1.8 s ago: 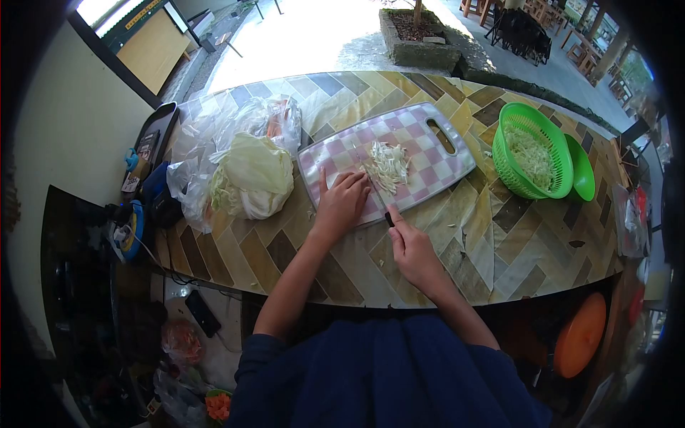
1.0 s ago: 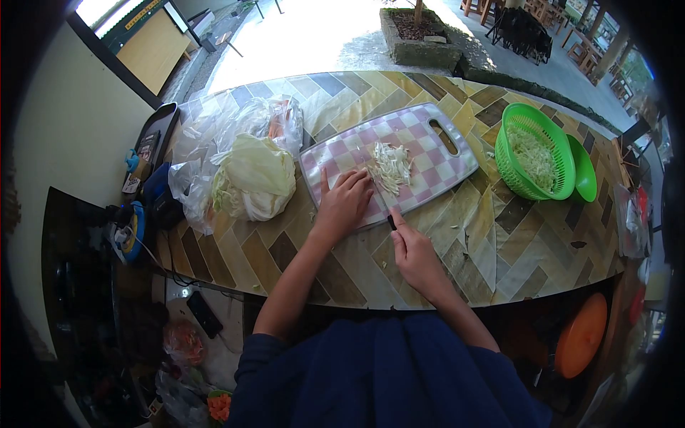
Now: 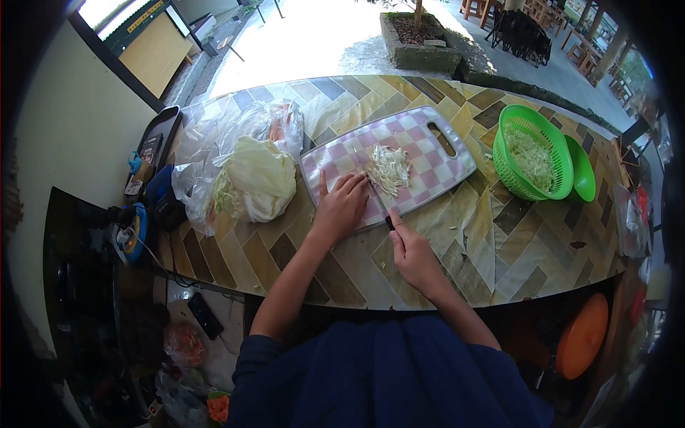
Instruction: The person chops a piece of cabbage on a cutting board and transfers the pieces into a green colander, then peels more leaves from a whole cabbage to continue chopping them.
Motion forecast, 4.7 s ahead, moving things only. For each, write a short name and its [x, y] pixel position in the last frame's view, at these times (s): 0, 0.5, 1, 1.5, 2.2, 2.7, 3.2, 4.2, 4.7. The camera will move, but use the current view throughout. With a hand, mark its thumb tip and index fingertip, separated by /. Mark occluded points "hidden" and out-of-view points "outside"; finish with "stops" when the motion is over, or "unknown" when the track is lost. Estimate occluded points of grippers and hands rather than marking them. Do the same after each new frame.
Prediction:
kitchen knife with wooden handle: [382, 208] [376, 198] [399, 197] [396, 205] [404, 205] [409, 198] [421, 197] [429, 191] [428, 195]
left hand: [365, 197]/[365, 181] [365, 198]/[364, 183] [381, 182]/[377, 175] [381, 169]/[363, 139] [371, 148]/[365, 130] [356, 160]/[353, 144] [370, 164]/[367, 148] [386, 162]/[383, 154] [402, 185]/[375, 160]
right hand: [392, 235]/[391, 209] [382, 225]/[381, 198] [410, 222]/[410, 196] [413, 240]/[411, 214] [419, 236]/[418, 211] [425, 223]/[421, 207] [437, 224]/[433, 207] [442, 217]/[439, 203] [445, 216]/[440, 199]

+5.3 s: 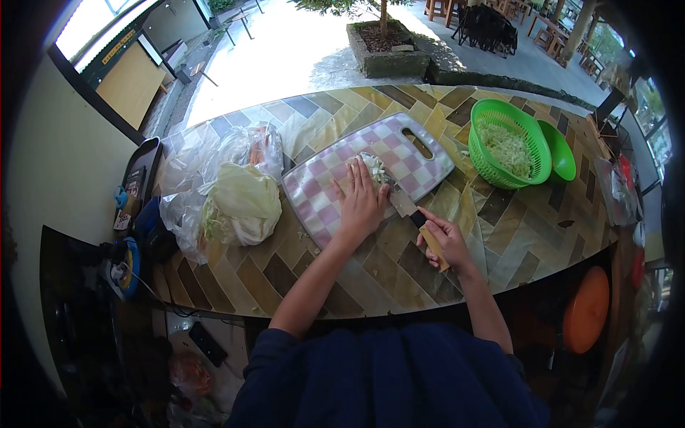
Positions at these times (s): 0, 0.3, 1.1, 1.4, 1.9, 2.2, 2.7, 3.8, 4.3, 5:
kitchen knife with wooden handle: [407, 207] [407, 212] [507, 172] [557, 161] [559, 157] [558, 156] [564, 159] [408, 221] [428, 189] [437, 190]
pile of shredded cabbage: [374, 170] [372, 172] [455, 126] [509, 133] [506, 151] stops
right hand: [427, 222]/[417, 209] [427, 227]/[417, 214] [530, 189]/[514, 175] [571, 181]/[563, 164] [574, 180]/[567, 163] [573, 179]/[567, 163] [576, 181]/[571, 166] [436, 238]/[425, 217] [448, 217]/[444, 193] [456, 214]/[453, 192]

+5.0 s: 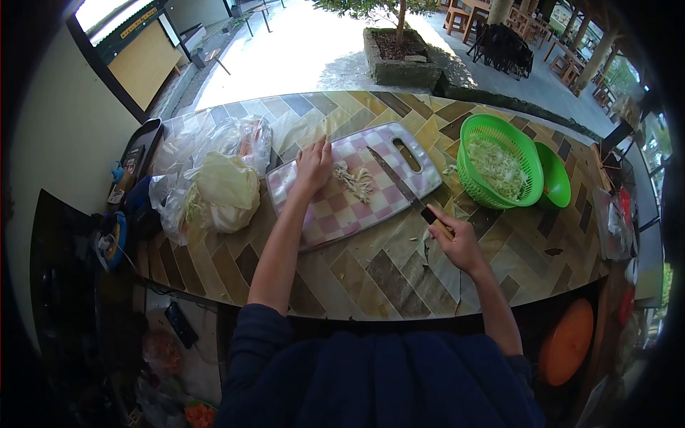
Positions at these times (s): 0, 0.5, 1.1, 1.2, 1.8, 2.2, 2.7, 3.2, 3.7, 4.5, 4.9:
kitchen knife with wooden handle: [414, 201] [407, 210] [405, 217] [413, 211] [399, 232] [430, 219] [539, 190] [552, 181] [545, 186] [406, 233] [402, 229]
pink checkered cutting board: [353, 184] [363, 202] stops
small bunch of cabbage shreds: [354, 182] [354, 182] [363, 197] [364, 198] [369, 196] [389, 173] [491, 154] hidden hidden hidden hidden
left hand: [327, 143]/[324, 134] [335, 151]/[340, 143] [343, 179]/[333, 158] [353, 196]/[335, 170] unknown
right hand: [430, 228]/[430, 205] [429, 230]/[420, 207] [427, 241]/[421, 215] [430, 236]/[427, 213] [416, 250]/[408, 234] [450, 240]/[439, 222] [548, 217]/[548, 197] [562, 210]/[562, 190] [557, 207]/[552, 190] [431, 255]/[421, 229] [424, 251]/[415, 226]

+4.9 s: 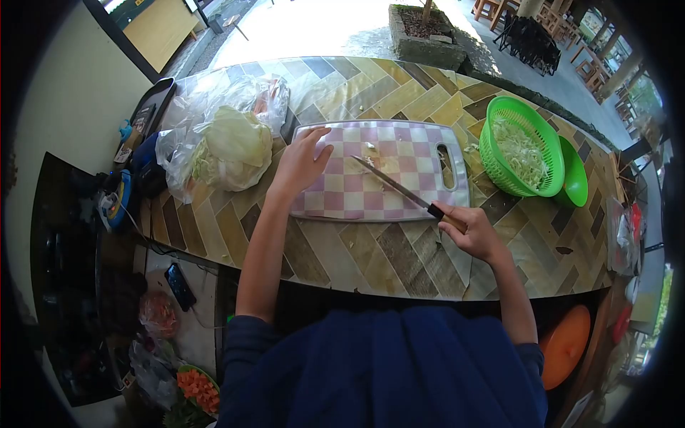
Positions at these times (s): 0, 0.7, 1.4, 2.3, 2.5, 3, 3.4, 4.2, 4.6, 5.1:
kitchen knife with wooden handle: [420, 201] [427, 176] [409, 208] [417, 216] [413, 221] [440, 211] [553, 194] [572, 180] [570, 184] [462, 192]
left hand: [329, 146]/[328, 129] [352, 150]/[353, 132] [370, 174]/[369, 169] [394, 199]/[358, 167] [404, 200]/[365, 166] [410, 169]/[377, 137] [490, 149]/[472, 113] [545, 177]/[519, 170] [533, 145]/[525, 137] [480, 126]/[476, 107]
right hand: [440, 227]/[434, 200] [451, 198]/[440, 176] [421, 235]/[419, 216] [430, 243]/[427, 225] [426, 247]/[422, 230] [461, 237]/[448, 220] [561, 225]/[557, 202] [581, 209]/[583, 186] [579, 215]/[578, 195] [485, 220]/[477, 198]

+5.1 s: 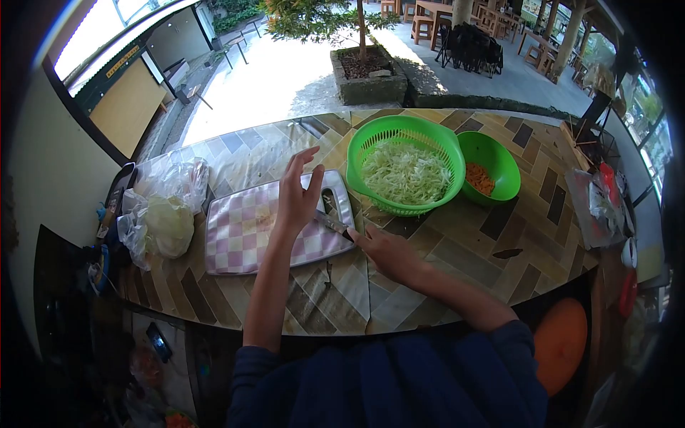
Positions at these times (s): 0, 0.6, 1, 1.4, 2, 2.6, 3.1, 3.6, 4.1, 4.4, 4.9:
kitchen knife with wooden handle: [342, 229] [344, 234] [344, 234] [344, 234] [344, 234] [344, 234] [344, 234] [344, 234] [344, 234] [328, 225] [341, 222]
left hand: [319, 166]/[315, 148] [323, 195]/[323, 190] [327, 202]/[325, 197] [344, 181]/[343, 182] [336, 145]/[337, 144] [379, 155]/[375, 142] [372, 158]/[367, 142] [357, 184]/[355, 160] [264, 212]/[260, 180] [239, 244]/[232, 216] [269, 244]/[266, 218]
right hand: [368, 252]/[353, 232] [392, 192]/[384, 163] [380, 189]/[370, 164] [390, 185]/[381, 162] [408, 184]/[401, 154] [413, 174]/[403, 150] [407, 161]/[396, 131] [405, 186]/[395, 178] [291, 196]/[300, 194] [310, 238]/[309, 215] [345, 250]/[347, 228]

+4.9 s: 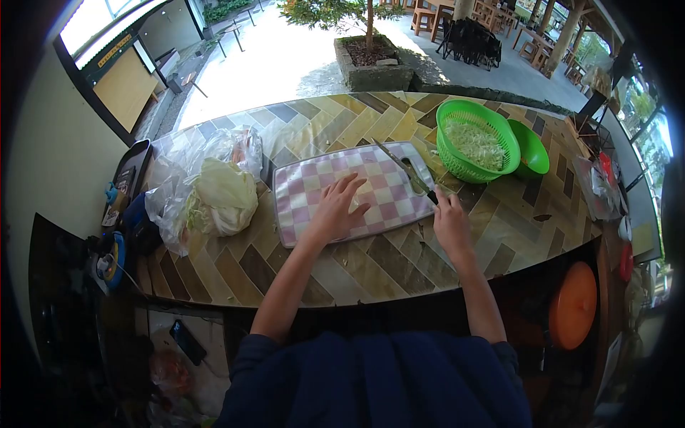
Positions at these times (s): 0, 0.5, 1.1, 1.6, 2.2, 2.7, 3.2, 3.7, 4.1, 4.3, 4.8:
kitchen knife with wooden handle: [425, 187] [405, 180] [401, 186] stops
large cabbage leaf: hidden [223, 184] [204, 186] [212, 152] [241, 150] [281, 205] stops
left hand: [368, 207]/[364, 180] [355, 209]/[352, 182] [196, 207]/[183, 194] [197, 208]/[185, 195] [199, 208]/[187, 195] [220, 211]/[210, 202] [184, 216]/[180, 209] [194, 200]/[197, 199] [185, 196]/[193, 200] [181, 193]/[190, 192] [192, 181]/[195, 171]
right hand: [437, 211]/[437, 191] [394, 197]/[397, 174] [201, 204]/[205, 156] [213, 157]/[212, 156] [245, 129]/[242, 127] [284, 227]/[285, 193] [212, 210]/[205, 181] [222, 205]/[220, 176] [224, 205]/[222, 176] [222, 205]/[222, 175] [218, 210]/[211, 183]

